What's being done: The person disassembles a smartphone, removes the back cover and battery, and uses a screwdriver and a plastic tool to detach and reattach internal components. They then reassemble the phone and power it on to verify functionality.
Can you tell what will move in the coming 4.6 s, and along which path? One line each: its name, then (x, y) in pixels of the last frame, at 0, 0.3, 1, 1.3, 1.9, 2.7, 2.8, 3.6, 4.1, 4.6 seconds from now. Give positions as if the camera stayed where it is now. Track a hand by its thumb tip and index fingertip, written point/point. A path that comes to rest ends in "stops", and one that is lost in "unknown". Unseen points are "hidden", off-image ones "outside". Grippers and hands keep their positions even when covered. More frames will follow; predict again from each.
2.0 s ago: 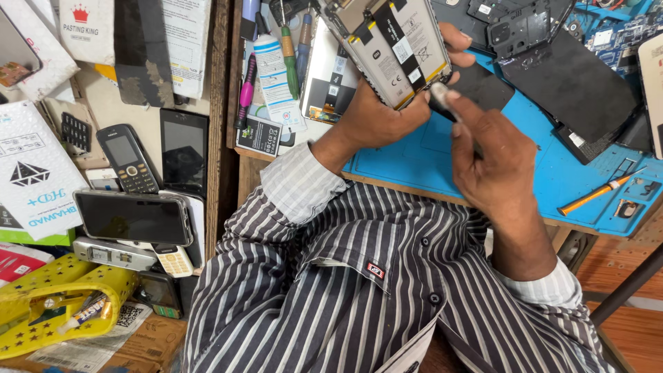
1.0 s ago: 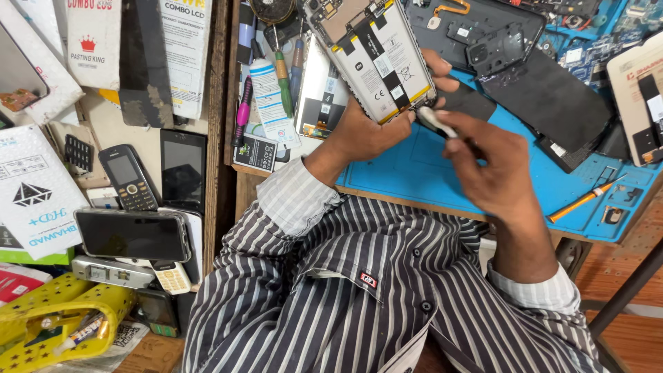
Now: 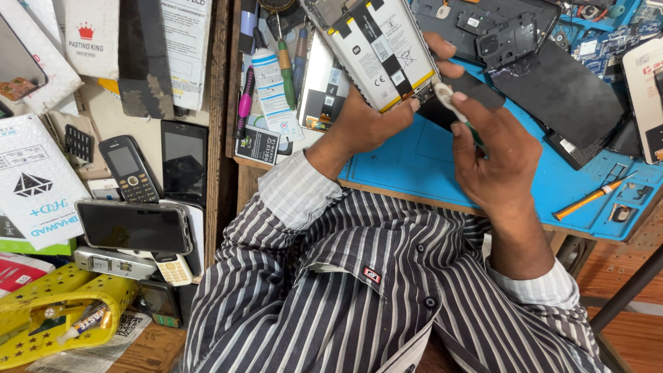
opened smartphone with exposed battery: (376, 45) (377, 45) (380, 46) (375, 45) (375, 44) (394, 50) (393, 49) (375, 29) (379, 31) (394, 38)
green and white toothbrush: (472, 128) (461, 127) (460, 130) (454, 139) (496, 107) (480, 106) (479, 106) (468, 104) (463, 125) (463, 125)
left hand: (410, 101)/(428, 50) (410, 100)/(430, 51) (411, 99)/(430, 52) (411, 97)/(429, 50) (417, 101)/(436, 56) (434, 111)/(464, 68) (433, 112)/(465, 73) (410, 91)/(420, 34) (412, 94)/(429, 45) (418, 110)/(446, 61)
right hand: (458, 122)/(461, 98) (457, 121)/(451, 95) (452, 125)/(449, 97) (445, 127)/(442, 104) (491, 109)/(496, 85) (460, 98)/(473, 80) (461, 97)/(475, 79) (453, 118)/(484, 75) (442, 107)/(473, 67) (437, 110)/(457, 91)

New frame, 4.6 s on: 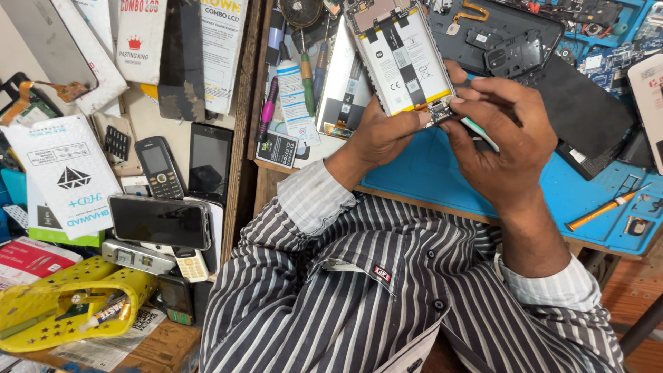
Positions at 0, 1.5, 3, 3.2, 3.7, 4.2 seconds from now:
opened smartphone with exposed battery: (399, 55) (414, 46) (417, 57) (415, 58) (420, 47) (407, 64)
orange precision screwdriver: (606, 208) (613, 219) (538, 157) (529, 159) (536, 152) (499, 178)
left hand: (423, 120)/(449, 74) (451, 113)/(455, 23) (469, 118)/(448, 26) (466, 120)/(445, 30) (473, 105)/(448, 11) (451, 117)/(440, 31)
right hand: (440, 119)/(458, 101) (617, 216)/(641, 204) (484, 127)/(502, 129) (479, 125)/(496, 131) (485, 109)/(504, 111) (465, 141)/(478, 140)

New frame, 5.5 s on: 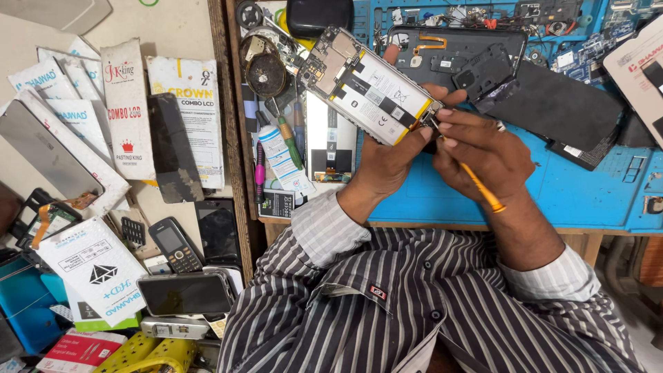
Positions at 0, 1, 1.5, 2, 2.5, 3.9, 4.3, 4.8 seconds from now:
opened smartphone with exposed battery: (369, 88) (367, 93) (368, 93) (369, 92) (383, 90) (417, 100) (402, 99) (390, 100)
orange precision screwdriver: (470, 174) (478, 175) (476, 172) (478, 170) (485, 171) (489, 188) (497, 182) (515, 176)
left hand: (428, 129)/(394, 61) (433, 132)/(388, 61) (431, 134)/(388, 63) (432, 134)/(392, 64) (435, 137)/(402, 62) (437, 146)/(443, 75) (445, 150)/(427, 64) (447, 149)/(442, 86)
right hand: (437, 134)/(452, 140) (438, 137)/(454, 141) (437, 137)/(455, 139) (440, 135)/(460, 136) (446, 132)/(466, 134) (470, 142)/(488, 147) (467, 143)/(489, 149) (473, 141)/(497, 147)

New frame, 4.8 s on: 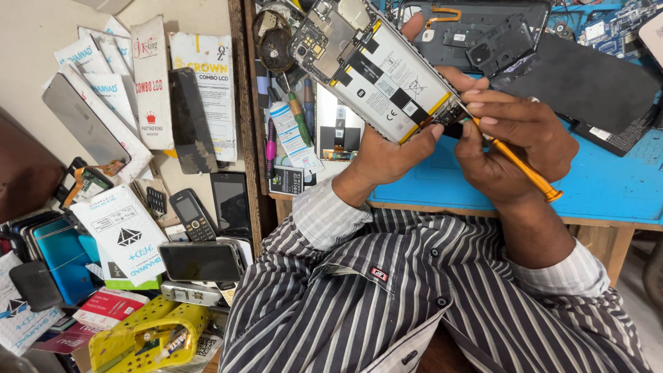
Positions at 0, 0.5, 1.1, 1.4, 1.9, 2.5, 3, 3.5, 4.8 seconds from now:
opened smartphone with exposed battery: (378, 70) (378, 68) (349, 63) (354, 72) (341, 64) (339, 63) (398, 68) (435, 55) (344, 43)
green and white toothbrush: hidden hidden (464, 125) (464, 125) (445, 125) (480, 120) hidden hidden hidden
orange precision screwdriver: (512, 156) (517, 148) (513, 140) (473, 165) stops
left hand: (436, 124)/(430, 56) (442, 120)/(437, 58) (391, 100)/(403, 65) (371, 99)/(394, 65) (360, 107)/(376, 32) (356, 105)/(377, 34) (428, 113)/(429, 53) (473, 99)/(482, 89) (410, 74)/(399, 30)
right hand: (463, 115)/(487, 121) (472, 111)/(496, 116) (506, 168)/(523, 148) (476, 177)/(494, 155) (435, 133)/(431, 122) (465, 117)/(460, 99) unknown

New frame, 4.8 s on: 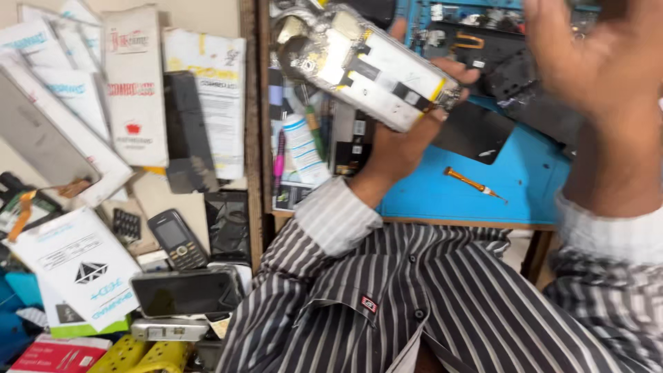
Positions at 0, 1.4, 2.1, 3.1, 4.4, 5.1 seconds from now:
left hand: (443, 109)/(434, 64) (446, 119)/(416, 42) (442, 117)/(412, 39) (442, 117)/(414, 38) (444, 116)/(415, 39) (442, 118)/(421, 43)

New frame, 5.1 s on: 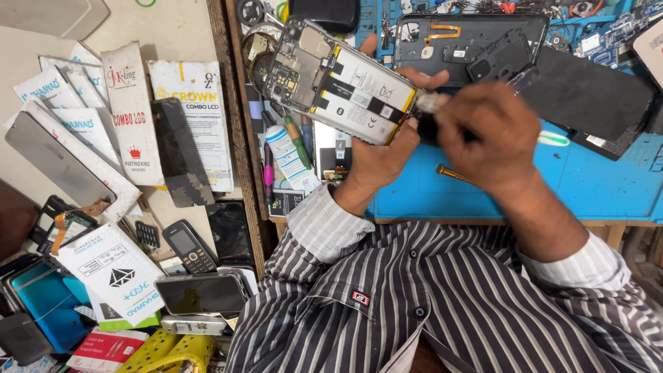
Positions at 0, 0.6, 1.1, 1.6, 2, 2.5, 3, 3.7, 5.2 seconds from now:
opened smartphone with exposed battery: (343, 83) (344, 81) (345, 83) (345, 81) (349, 82) (364, 81) (369, 96) (385, 105) (357, 81)
green and white toothbrush: (492, 121) (493, 122) (494, 123) (483, 136) (484, 133) (505, 122) (488, 148) (491, 161) (483, 137)
left hand: (413, 123)/(376, 53) (412, 121)/(370, 48) (410, 122)/(370, 48) (411, 122)/(370, 48) (414, 118)/(371, 47) (410, 134)/(388, 55) (401, 152)/(399, 68) (397, 155)/(420, 78) (400, 145)/(394, 38)
right hand: (438, 114)/(446, 115) (439, 115)/(444, 114) (436, 113)/(440, 107) (439, 112)/(445, 111) (439, 112)/(449, 117) (467, 122)/(481, 93) (433, 139)/(450, 126) (433, 152)/(453, 138) (434, 134)/(442, 112)

